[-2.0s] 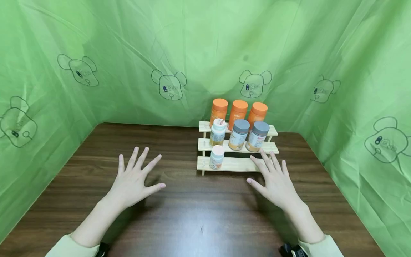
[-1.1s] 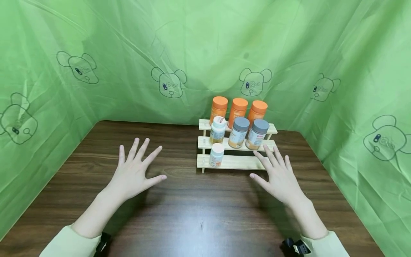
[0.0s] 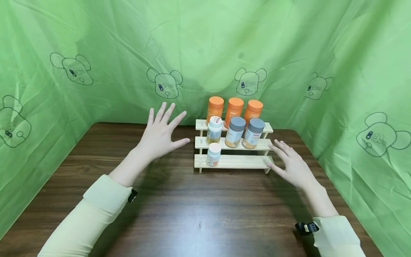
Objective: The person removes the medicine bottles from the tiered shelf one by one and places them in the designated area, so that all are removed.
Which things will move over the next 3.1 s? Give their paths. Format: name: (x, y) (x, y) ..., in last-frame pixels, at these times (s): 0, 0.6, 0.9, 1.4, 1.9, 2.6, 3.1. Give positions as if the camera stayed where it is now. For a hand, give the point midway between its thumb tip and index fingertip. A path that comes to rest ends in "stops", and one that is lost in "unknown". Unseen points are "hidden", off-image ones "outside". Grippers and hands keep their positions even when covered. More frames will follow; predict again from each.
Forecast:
orange medicine bottle: (215, 109) (215, 109) (215, 109) (215, 109) (215, 110) (214, 108) (208, 105)
left hand: (186, 126) (205, 109) (211, 103) (217, 100) (215, 100) (213, 97) (207, 93)

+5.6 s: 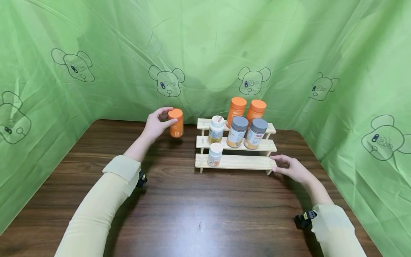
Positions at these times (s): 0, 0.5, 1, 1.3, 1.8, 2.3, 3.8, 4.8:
left hand: (173, 113) (173, 117) (174, 120) (174, 120) (172, 119) (173, 117) (204, 110) (231, 100)

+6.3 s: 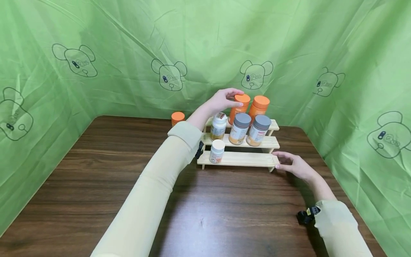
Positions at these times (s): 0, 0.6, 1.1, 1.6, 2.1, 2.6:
orange medicine bottle: (240, 107) (238, 107) (236, 106) (229, 101) (221, 98) (214, 98)
left hand: (243, 98) (240, 98) (238, 94) (231, 88) (224, 86) (216, 85)

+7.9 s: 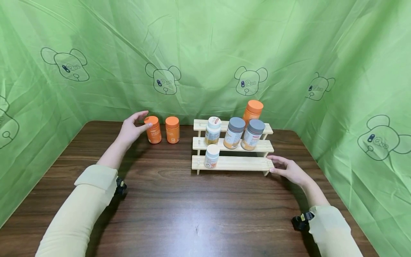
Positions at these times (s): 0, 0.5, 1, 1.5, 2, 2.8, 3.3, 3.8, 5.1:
left hand: (147, 117) (148, 111) (157, 105) (169, 101) (182, 97) (209, 94) (226, 94) (241, 96) (255, 100)

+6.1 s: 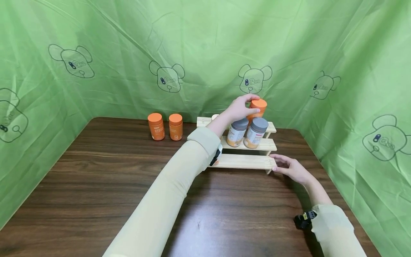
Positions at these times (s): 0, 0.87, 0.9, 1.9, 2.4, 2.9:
orange medicine bottle: (257, 111) (254, 112) (254, 112) (249, 105) (246, 100) (239, 95)
left hand: (260, 103) (258, 103) (258, 103) (255, 91) (253, 84) (246, 80)

